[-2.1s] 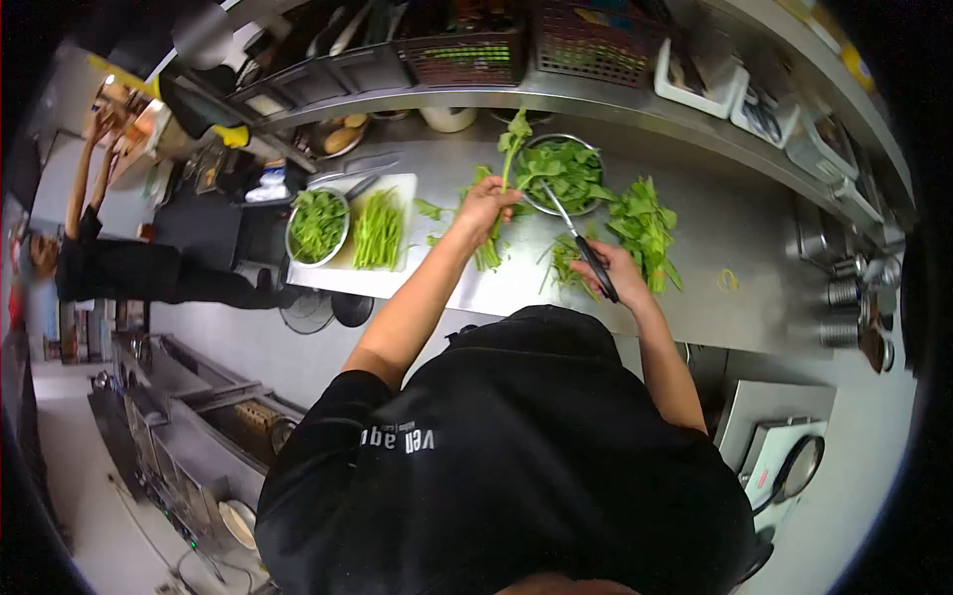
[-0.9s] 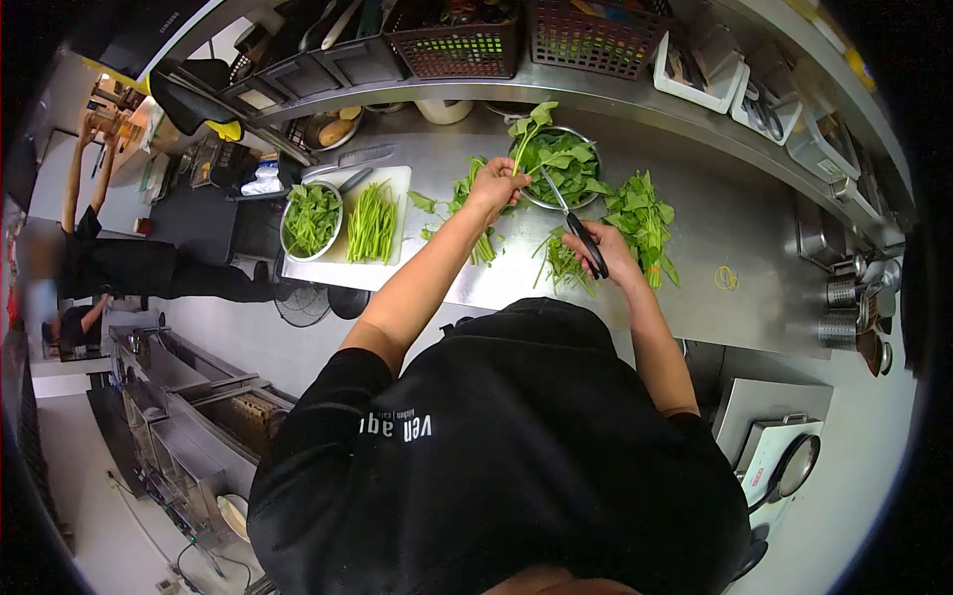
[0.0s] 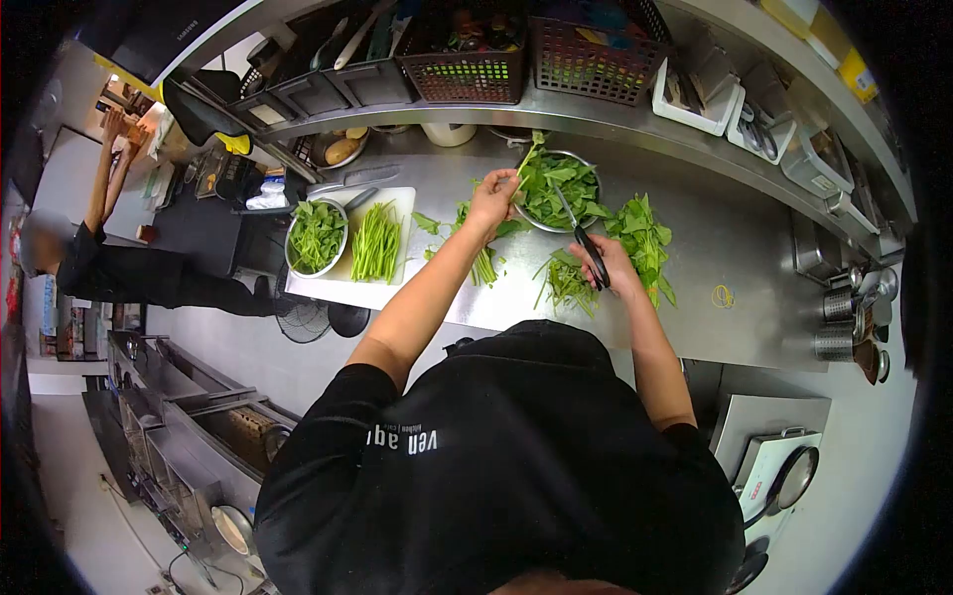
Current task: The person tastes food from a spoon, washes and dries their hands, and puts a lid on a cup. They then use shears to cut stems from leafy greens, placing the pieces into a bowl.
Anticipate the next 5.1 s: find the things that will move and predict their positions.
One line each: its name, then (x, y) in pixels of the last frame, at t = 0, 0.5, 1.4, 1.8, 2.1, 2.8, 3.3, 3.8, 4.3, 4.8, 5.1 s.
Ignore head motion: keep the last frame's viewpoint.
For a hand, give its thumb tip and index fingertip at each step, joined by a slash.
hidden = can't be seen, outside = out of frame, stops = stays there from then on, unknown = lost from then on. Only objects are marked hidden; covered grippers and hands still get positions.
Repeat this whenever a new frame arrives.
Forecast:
black-handled kitchen shears: (582, 238) (561, 241) (576, 242) (581, 234) (576, 229) (573, 242) (523, 262) (468, 270) (527, 274) (600, 290) (602, 294)
leafy green stalk: (521, 168) (501, 187) (521, 184) (532, 181) (529, 182) (500, 190) (455, 236) (410, 256) (466, 272) (542, 249) (556, 253)
left hand: (520, 176)/(515, 171) (500, 183)/(502, 182) (522, 191)/(522, 187) (531, 186)/(532, 183) (533, 185)/(531, 183) (501, 194)/(499, 188) (452, 235)/(448, 228) (413, 260)/(406, 252) (464, 247)/(463, 245) (541, 248)/(540, 248) (556, 253)/(553, 252)
right hand: (571, 244)/(577, 248) (551, 256)/(555, 242) (562, 251)/(567, 246) (567, 241)/(572, 240) (561, 230)/(571, 238) (565, 231)/(568, 247) (518, 258)/(518, 267) (465, 276)/(474, 285) (523, 282)/(534, 290) (606, 295)/(606, 315) (612, 289)/(603, 315)

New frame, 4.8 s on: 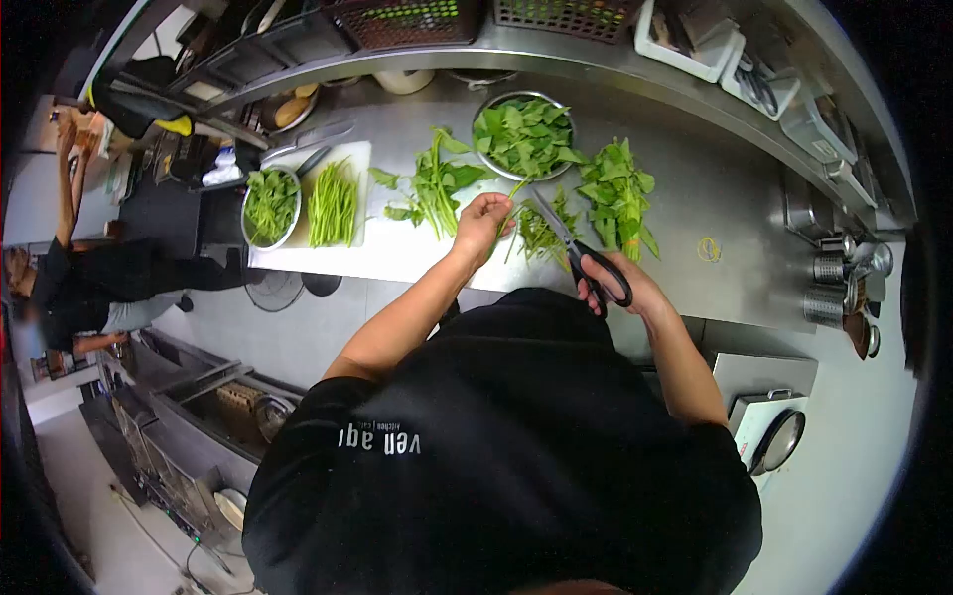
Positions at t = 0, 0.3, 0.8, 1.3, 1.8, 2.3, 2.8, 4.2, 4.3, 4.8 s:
black-handled kitchen shears: (575, 250) (577, 254) (573, 260) (573, 258) (585, 270) (584, 269) (581, 248) (572, 239) (572, 238) (567, 244)
leafy green stalk: (509, 201) (525, 205) (527, 221) (525, 226) (541, 226) (538, 228) (500, 229) (503, 226) (503, 227) (497, 237)
left hand: (508, 201)/(507, 200) (525, 206)/(522, 204) (528, 213)/(528, 213) (533, 223)/(529, 218) (545, 226)/(542, 224) (537, 226)/(534, 225) (503, 210)/(506, 211) (512, 205)/(513, 201) (512, 207)/(511, 204) (503, 215)/(504, 214)
right hand: (581, 257)/(582, 277) (588, 250)/(579, 276) (583, 255)/(569, 273) (581, 253)/(582, 285) (592, 262)/(584, 288) (588, 263)/(582, 281) (577, 266)/(580, 256) (568, 268)/(569, 234) stops

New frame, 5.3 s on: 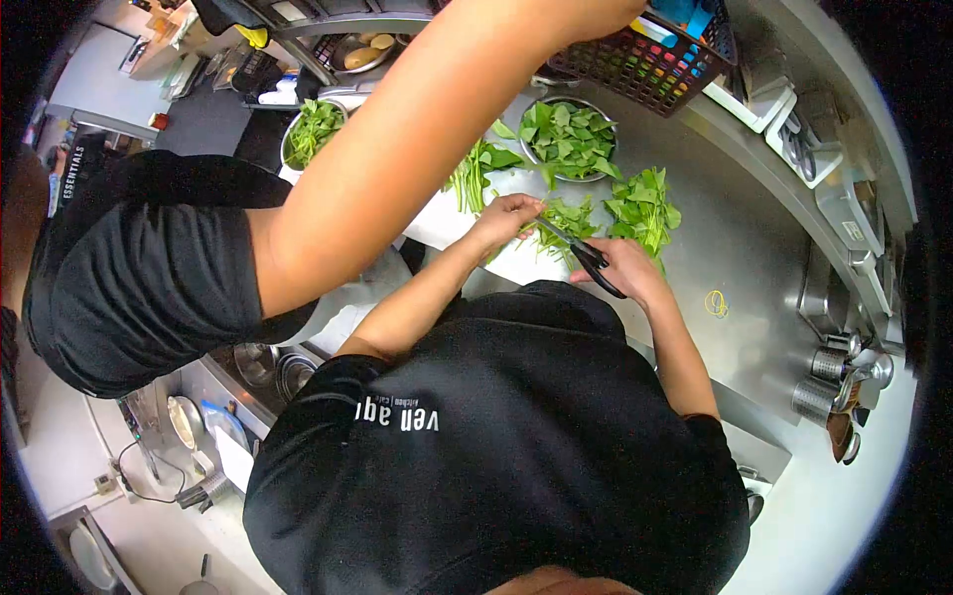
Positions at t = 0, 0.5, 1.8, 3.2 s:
black-handled kitchen shears: (578, 250) (575, 249) (507, 220) (502, 221)
leafy green stalk: (517, 232) (466, 198) (344, 163) (341, 133)
left hand: (541, 203)/(545, 207) (476, 179)/(478, 186) (341, 149)/(344, 150) (344, 122)/(340, 112)
right hand: (575, 275)/(589, 248) (567, 274)/(584, 245) (497, 239)/(512, 218) (489, 239)/(514, 221)

